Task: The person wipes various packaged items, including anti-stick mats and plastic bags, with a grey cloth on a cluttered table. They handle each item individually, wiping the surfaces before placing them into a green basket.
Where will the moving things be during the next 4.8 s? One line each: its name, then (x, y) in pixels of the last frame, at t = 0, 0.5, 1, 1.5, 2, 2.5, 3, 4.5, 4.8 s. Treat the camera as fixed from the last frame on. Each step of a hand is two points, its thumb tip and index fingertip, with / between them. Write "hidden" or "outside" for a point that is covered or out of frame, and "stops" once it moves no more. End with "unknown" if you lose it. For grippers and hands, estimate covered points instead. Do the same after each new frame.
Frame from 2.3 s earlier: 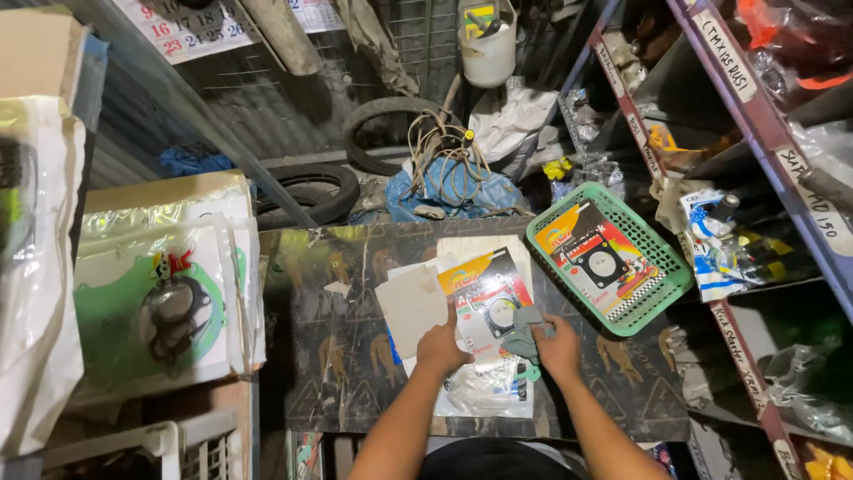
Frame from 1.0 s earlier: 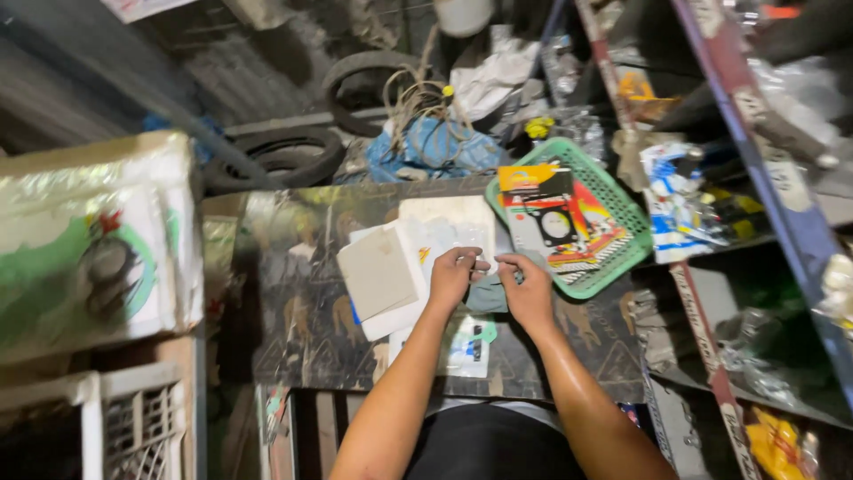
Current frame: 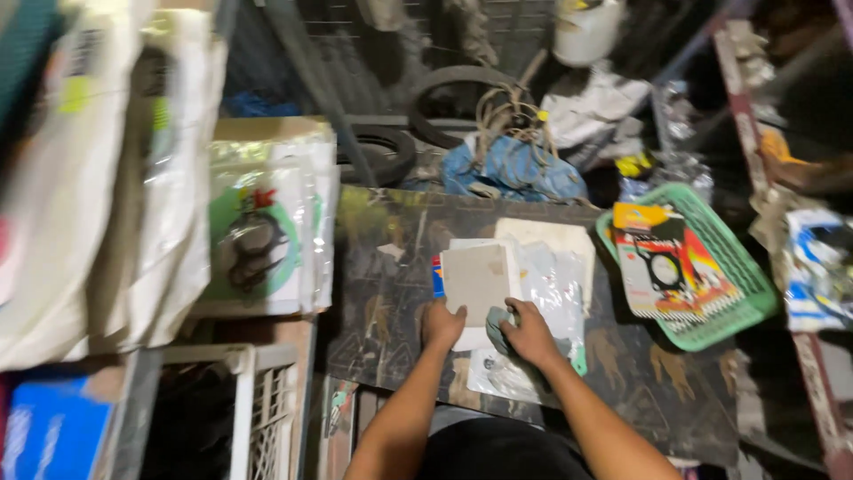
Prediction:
grey cloth: (500, 327) (534, 340) (616, 293) (555, 299) (548, 280) (569, 283) (548, 277) (516, 282) (524, 278)
small grey-backed gasket package: (476, 283) (509, 279) (542, 259) (507, 290) (503, 301) (505, 288) (502, 303) (500, 316) (501, 317)
left hand: (467, 308)/(446, 300) (491, 294)/(480, 290) (530, 292)/(543, 278) (494, 333)/(506, 307) (487, 335)/(497, 310) (481, 331)/(501, 310) (473, 327)/(492, 311) (488, 342)/(482, 334) (484, 339)/(486, 322)
right hand: (501, 324)/(507, 301) (537, 315)/(541, 301) (651, 260)/(643, 251) (520, 323)/(515, 295) (505, 304)/(511, 278) (513, 301)/(526, 275) (526, 301)/(527, 275) (499, 318)/(500, 287) (510, 311)/(512, 282)

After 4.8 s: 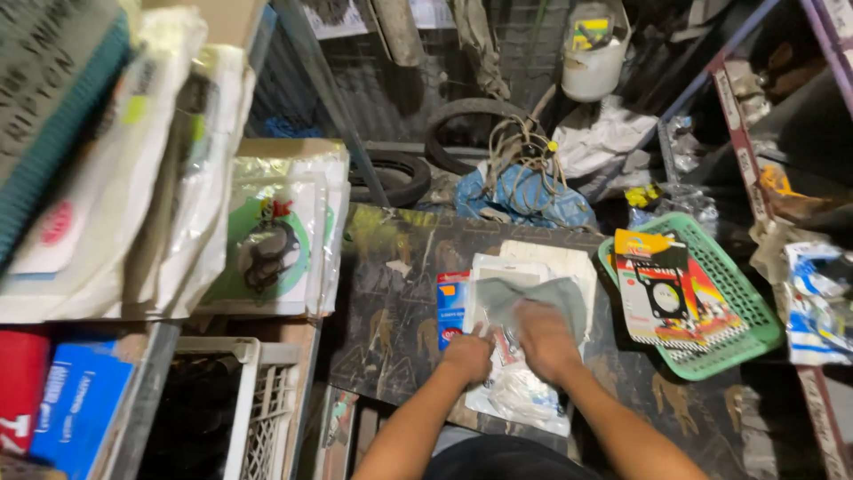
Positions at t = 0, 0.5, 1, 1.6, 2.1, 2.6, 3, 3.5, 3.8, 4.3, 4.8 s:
grey cloth: (530, 301) (524, 316) (546, 306) (537, 300) (549, 300) (542, 291) (559, 306) (562, 310) (551, 311) (545, 312) (558, 317)
small grey-backed gasket package: (507, 340) (514, 339) (512, 331) (507, 320) (512, 328) (518, 330) (533, 338) (551, 341) (537, 340) (527, 353) (520, 350)
left hand: (488, 361)/(492, 344) (486, 360)/(485, 358) (492, 362)/(497, 345) (489, 353)/(497, 339) (490, 354)/(495, 335) (488, 355)/(492, 338) (520, 366)/(507, 311) (573, 372)/(548, 325) (520, 333)/(521, 306) (523, 375)/(528, 336) (507, 367)/(522, 325)
right hand: (515, 333)/(518, 304) (506, 346)/(498, 336) (512, 333)/(525, 295) (502, 335)/(510, 310) (518, 333)/(528, 299) (546, 318)/(553, 296) (566, 313)/(573, 299) (570, 300)/(571, 289) (556, 305)/(557, 295) (532, 347)/(525, 316) (513, 353)/(527, 323)

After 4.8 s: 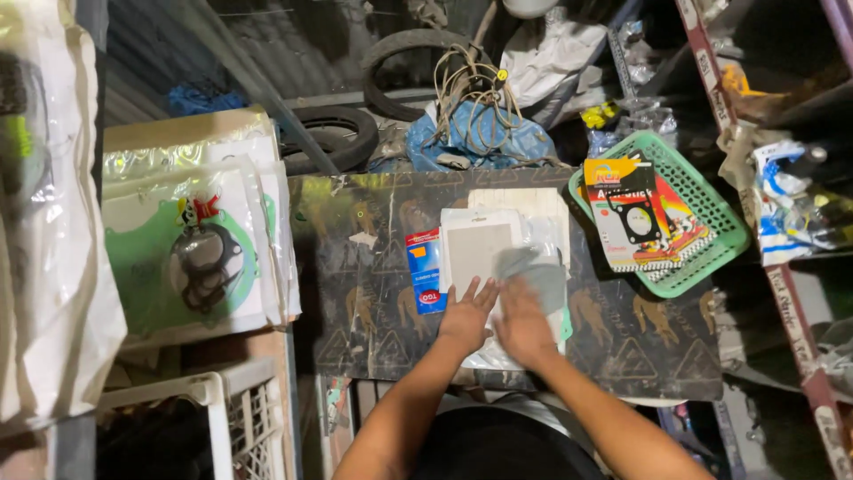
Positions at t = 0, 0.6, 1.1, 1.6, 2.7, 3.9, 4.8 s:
grey cloth: (530, 277) (535, 285) (557, 274) (575, 270) stops
orange and black gasket package: (629, 215) (629, 215) (629, 215) (629, 215) (629, 215) (610, 232) (606, 239)
small grey-backed gasket package: (498, 313) (504, 311) (511, 305) (530, 310) (616, 220) (587, 251) (604, 261)
green plastic basket: (660, 213) (660, 213) (660, 213) (660, 213) (660, 213) (615, 253) (619, 250)
orange checkered-edge gasket package: (673, 227) (673, 227) (673, 227) (673, 227) (673, 227) (591, 285) hidden
left hand: (489, 333)/(497, 287) (480, 335)/(491, 290) (498, 317)/(488, 287) (522, 291)/(532, 280) (610, 259)/(583, 244) (556, 267)/(553, 254) (587, 295)/(586, 289)
right hand: (493, 317)/(501, 284) (517, 316)/(529, 288) (542, 315)/(543, 290) (550, 316)/(527, 305) (646, 238)/(664, 219) (623, 269)/(631, 259) (616, 279)/(623, 259)

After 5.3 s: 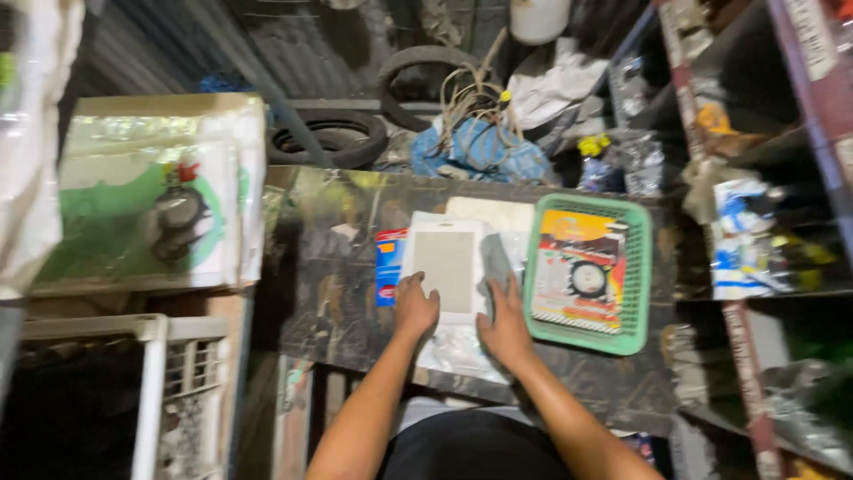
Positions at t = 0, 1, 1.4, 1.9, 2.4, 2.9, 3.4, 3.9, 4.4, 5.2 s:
grey cloth: (497, 269) (469, 278) (463, 256) (461, 245) (460, 239) (461, 242) (449, 235) (465, 224) (470, 234) (491, 220)
grey-backed orange gasket package: (443, 271) (470, 262) (452, 251) (459, 252) (462, 261) (467, 263) (479, 255) (472, 273) (476, 257) (495, 259)
left hand: (436, 292)/(422, 277) (436, 292)/(429, 261) (434, 302)/(436, 263) (441, 306)/(444, 274) (442, 303)/(446, 275) (443, 299)/(443, 274) (444, 303)/(440, 275) (444, 304)/(445, 276) (444, 301)/(444, 273) (439, 299)/(436, 268)
right hand: (481, 317)/(489, 279) (467, 285)/(479, 261) (453, 267)/(466, 240) (461, 261)/(477, 238) (466, 259)/(468, 233) (454, 260)/(459, 237) (435, 266)/(431, 241) (466, 247)/(480, 223) (481, 271)/(485, 249) (524, 272)/(517, 258)

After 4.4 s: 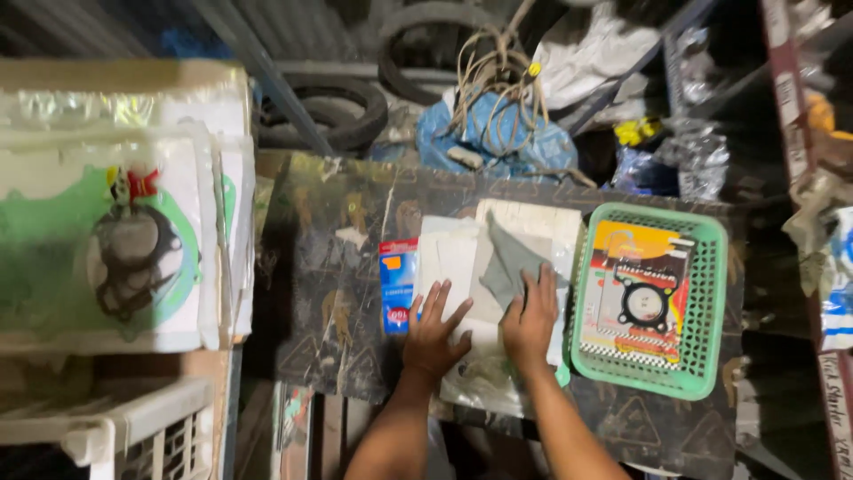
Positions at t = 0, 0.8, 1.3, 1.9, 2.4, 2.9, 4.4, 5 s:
grey cloth: (517, 267) (574, 271) (473, 310) (511, 324) (479, 305) (477, 295) (523, 287) (506, 248)
grey-backed orange gasket package: (509, 280) (547, 299) (499, 282) (498, 296) (489, 279) (477, 269) (501, 263) (507, 284)
left hand: (470, 332)/(473, 301) (463, 328)/(461, 293) (469, 329)/(469, 304) (497, 326)/(496, 310) (495, 357)/(502, 318) (490, 355)/(507, 332) (532, 325)/(536, 275) (508, 281)/(514, 238)
right hand: (516, 298)/(522, 272) (588, 320)/(581, 304) (467, 330)/(484, 299) (527, 316)/(512, 306) (518, 332)/(540, 305) (512, 303)/(498, 306) (564, 276)/(534, 266) (572, 278)/(540, 264)

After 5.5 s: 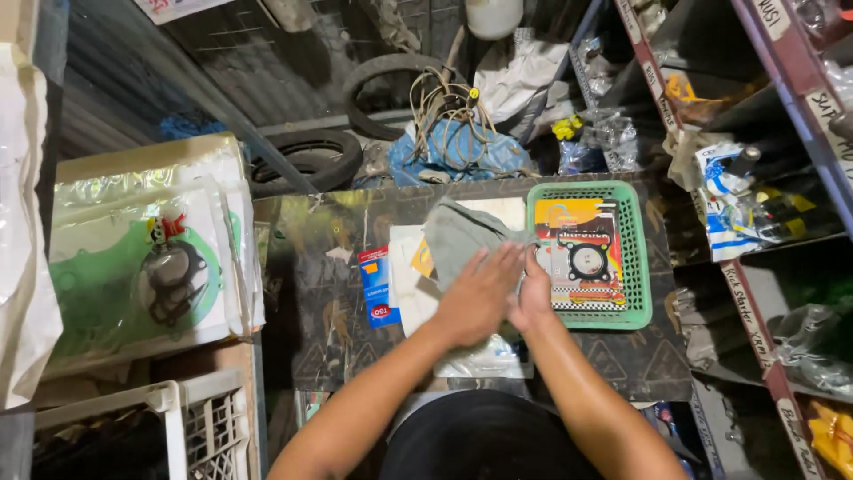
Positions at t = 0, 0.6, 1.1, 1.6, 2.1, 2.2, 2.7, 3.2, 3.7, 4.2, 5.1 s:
grey cloth: (469, 243) (478, 253) (488, 259) (475, 244) (472, 248) (475, 253) (456, 271) (476, 253) (482, 269) (497, 259) (594, 312)
grey-backed orange gasket package: (467, 260) (471, 250) (476, 254) (466, 257) (482, 237) (473, 243) (474, 240) (445, 248) (448, 278) (483, 265) (581, 243)
left hand: (507, 298)/(523, 260) (505, 298)/(513, 291) (429, 274)/(441, 259) (476, 289)/(468, 252) (471, 279)/(477, 261) (473, 286)/(479, 268) (460, 276)/(471, 265) (433, 281)/(451, 276) (434, 285)/(447, 286) (471, 270)/(483, 267) (562, 271)/(570, 265)
right hand: (536, 245)/(512, 244) (507, 247)/(509, 239) (512, 246)/(524, 228) (482, 266)/(473, 229) (461, 291)/(458, 256) (487, 253)/(494, 220) (465, 291)/(454, 254) (430, 292)/(421, 250) (493, 267)/(491, 222) (485, 275)/(507, 224) (616, 272)/(625, 259)

